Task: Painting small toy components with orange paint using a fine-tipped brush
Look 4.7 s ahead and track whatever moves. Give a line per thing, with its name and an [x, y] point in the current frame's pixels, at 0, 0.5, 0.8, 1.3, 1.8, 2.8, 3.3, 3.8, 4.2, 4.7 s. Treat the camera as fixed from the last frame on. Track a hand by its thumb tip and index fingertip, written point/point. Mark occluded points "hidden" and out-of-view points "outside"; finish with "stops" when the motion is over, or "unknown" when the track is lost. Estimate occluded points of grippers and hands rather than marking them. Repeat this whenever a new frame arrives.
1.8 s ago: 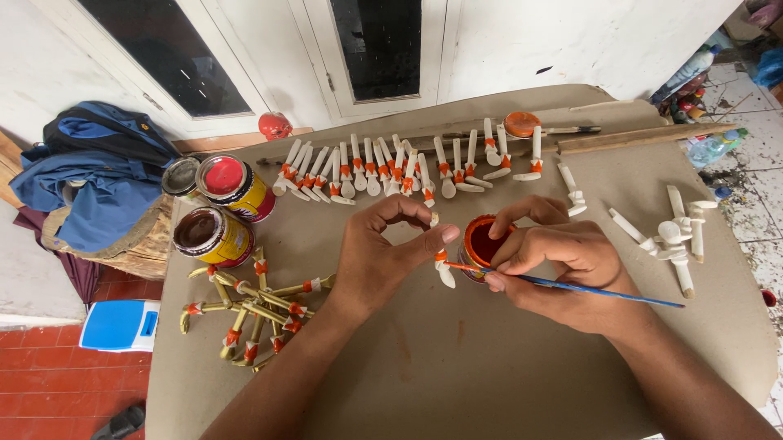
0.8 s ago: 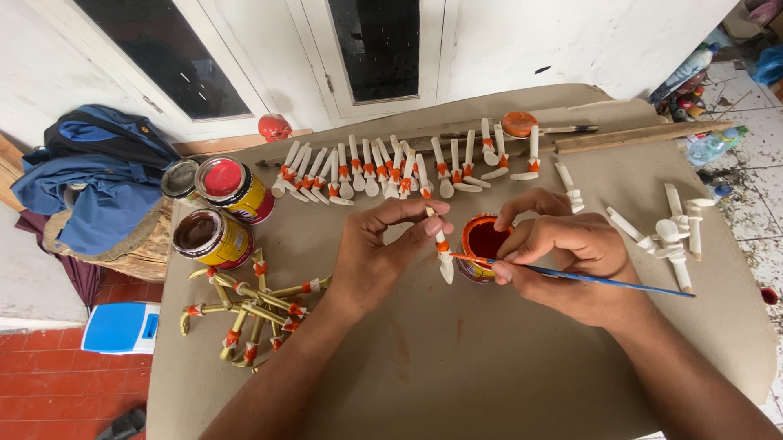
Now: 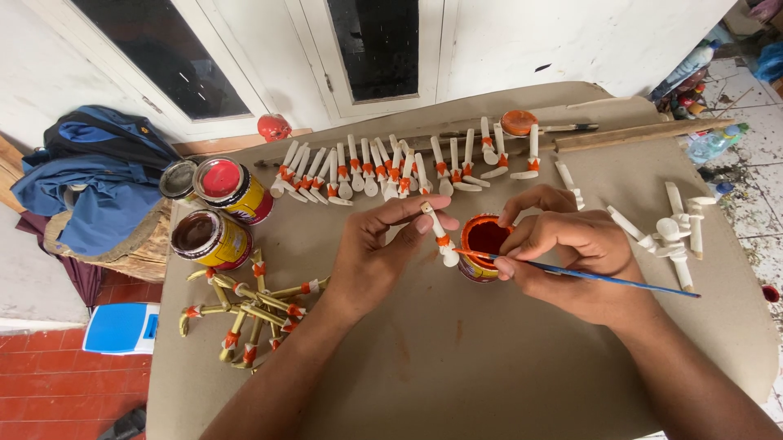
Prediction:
white wooden toy limb with orange band: [442, 237] [443, 239] [442, 241] [435, 246] [436, 250] [432, 246] [436, 250] [441, 254] stops
blue fine-tipped paintbrush: [577, 274] [589, 268] [579, 274] [587, 270] [572, 277] [585, 254] [573, 275] [566, 274] stops
left hand: [431, 216]/[448, 202] [431, 219]/[455, 202] [430, 219]/[454, 204] [437, 221]/[427, 220] [438, 218]/[431, 225] [437, 218]/[430, 222] [442, 219]/[437, 225] [450, 225]/[446, 231] stops
right hand: [495, 268]/[526, 265] [503, 258]/[539, 262] [497, 267]/[526, 266] [506, 258]/[530, 259] [495, 275]/[525, 268] [506, 226]/[542, 242] [496, 283]/[510, 267] [484, 279]/[509, 275] stops

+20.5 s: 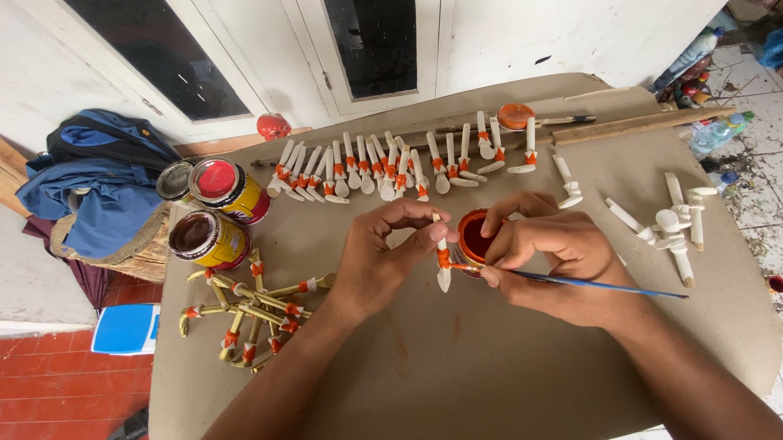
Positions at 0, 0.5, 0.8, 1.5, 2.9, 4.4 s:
left hand: [444, 228]/[449, 223] [444, 229]/[444, 227] [446, 231]/[444, 227] [451, 233]/[439, 232] [453, 237]/[427, 233] [454, 236]/[432, 235]

